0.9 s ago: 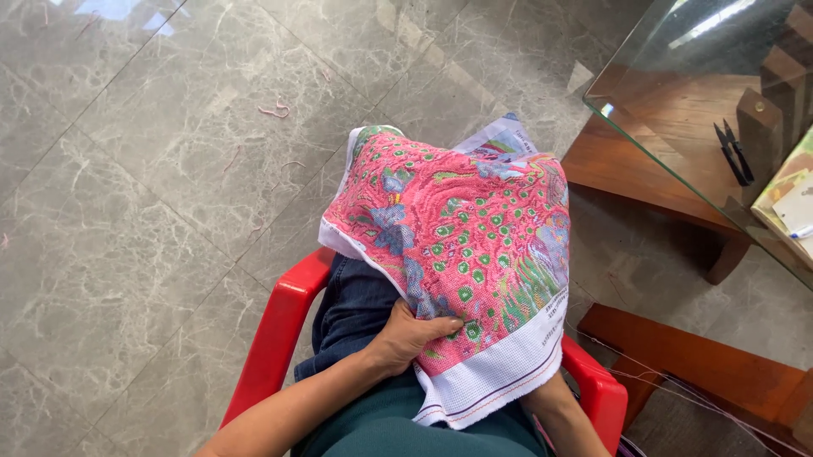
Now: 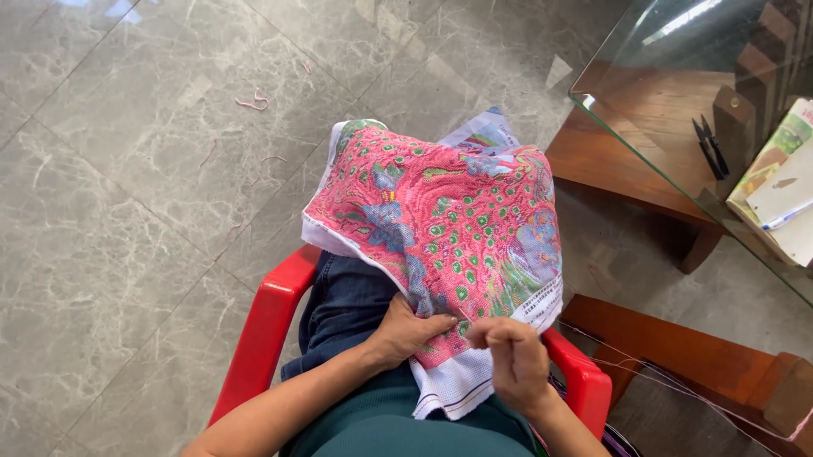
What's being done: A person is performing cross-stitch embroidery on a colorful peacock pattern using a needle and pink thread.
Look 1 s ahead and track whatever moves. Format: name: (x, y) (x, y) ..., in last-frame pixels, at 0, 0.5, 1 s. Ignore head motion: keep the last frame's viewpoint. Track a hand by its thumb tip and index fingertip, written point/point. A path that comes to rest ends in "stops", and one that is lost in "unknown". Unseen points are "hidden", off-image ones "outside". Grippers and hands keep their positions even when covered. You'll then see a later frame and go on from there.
left hand: (458, 318)/(452, 307) (458, 316)/(452, 289) (459, 315)/(456, 297)
right hand: (491, 336)/(489, 338) (489, 325)/(478, 318) (474, 315)/(469, 300)

